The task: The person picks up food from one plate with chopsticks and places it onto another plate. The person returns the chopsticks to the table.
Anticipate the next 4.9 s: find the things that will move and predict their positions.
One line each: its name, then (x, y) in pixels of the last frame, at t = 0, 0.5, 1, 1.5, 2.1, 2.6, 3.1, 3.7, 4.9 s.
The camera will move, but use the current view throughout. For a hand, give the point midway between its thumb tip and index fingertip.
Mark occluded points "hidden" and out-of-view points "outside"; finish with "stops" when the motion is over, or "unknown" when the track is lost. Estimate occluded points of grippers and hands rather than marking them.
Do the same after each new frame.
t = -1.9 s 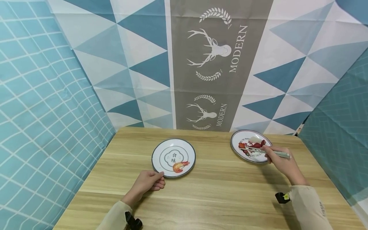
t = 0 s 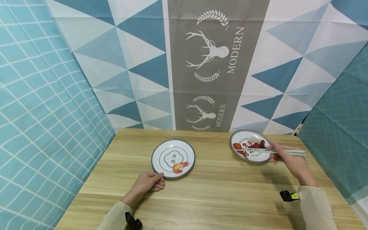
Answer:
pale green chopsticks: (271, 151) (270, 152) (266, 152) (261, 151) (256, 151) (253, 151) (251, 152) (248, 152) (246, 151)
orange-brown chicken wing: (239, 149) (239, 149) (235, 151) (231, 151) (226, 153) (224, 154) (222, 154) (219, 154) (218, 154)
right hand: (269, 148) (268, 148) (264, 149) (260, 148) (254, 148) (252, 148) (250, 148) (247, 148) (245, 148)

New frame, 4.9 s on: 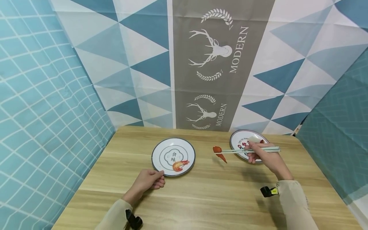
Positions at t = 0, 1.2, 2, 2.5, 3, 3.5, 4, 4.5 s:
pale green chopsticks: (247, 151) (242, 151) (239, 151) (237, 151) (232, 152) (229, 153) (226, 154) (225, 154)
orange-brown chicken wing: (219, 153) (214, 153) (212, 153) (210, 153) (205, 154) (202, 155) (200, 156) (199, 157)
right hand: (246, 147) (240, 147) (238, 148) (235, 148) (230, 149) (227, 150) (225, 150) (223, 151)

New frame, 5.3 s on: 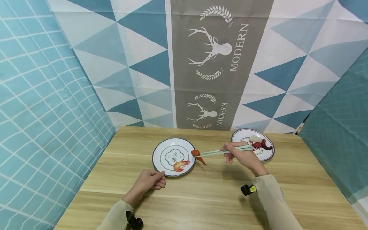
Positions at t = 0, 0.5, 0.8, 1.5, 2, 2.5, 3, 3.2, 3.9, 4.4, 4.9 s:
pale green chopsticks: (223, 151) (222, 151) (221, 151) (219, 151) (217, 151) (215, 151) (213, 151) (212, 151) (209, 151) stops
orange-brown chicken wing: (197, 155) (196, 155) (195, 154) (192, 154) (192, 154) (191, 154) (190, 154) stops
right hand: (221, 149) (219, 149) (218, 149) (215, 149) (214, 150) (211, 150) (209, 150) (207, 149) (205, 150) stops

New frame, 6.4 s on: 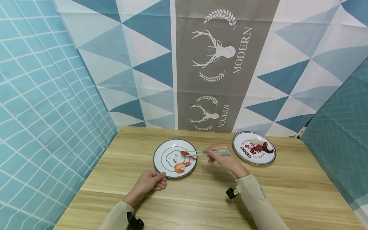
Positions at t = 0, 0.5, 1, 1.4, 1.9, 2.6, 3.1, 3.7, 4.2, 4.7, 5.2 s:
pale green chopsticks: (207, 153) (209, 154) (210, 155) (210, 156) (216, 154) (231, 157) (243, 157) (250, 160) (259, 161) (269, 159) (274, 158)
right hand: (202, 152) (204, 152) (205, 154) (206, 155) (214, 152) (229, 154) (239, 155) (247, 159) (256, 159) (267, 157) (273, 155)

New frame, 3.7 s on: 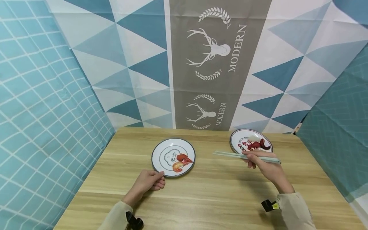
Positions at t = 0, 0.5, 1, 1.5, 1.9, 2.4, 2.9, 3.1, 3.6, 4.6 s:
pale green chopsticks: (247, 157) (256, 157) (266, 156) (271, 155) (273, 152) (272, 152) (270, 151) (271, 152) (279, 155) (281, 157)
right hand: (244, 156) (253, 156) (263, 153) (269, 152) (273, 149) (270, 149) (268, 151) (270, 151) (277, 154) (278, 157)

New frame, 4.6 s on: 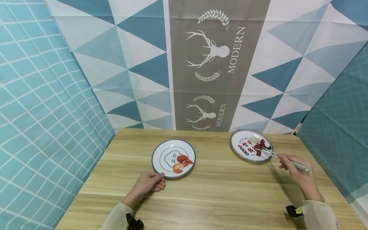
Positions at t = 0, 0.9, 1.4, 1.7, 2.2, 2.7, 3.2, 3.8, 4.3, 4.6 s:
pale green chopsticks: (281, 158) (276, 157) (276, 157) (276, 156) (276, 155) (274, 154) (270, 153) (266, 153) (263, 151) (261, 151)
dark red meat slice: (258, 148) (250, 144) (247, 144) (246, 143) (244, 143) (241, 143) (236, 144) (233, 146) (230, 144) (228, 144)
right hand: (278, 157) (273, 153) (272, 153) (271, 153) (271, 152) (270, 151) (266, 150) (263, 149) (260, 148) (259, 148)

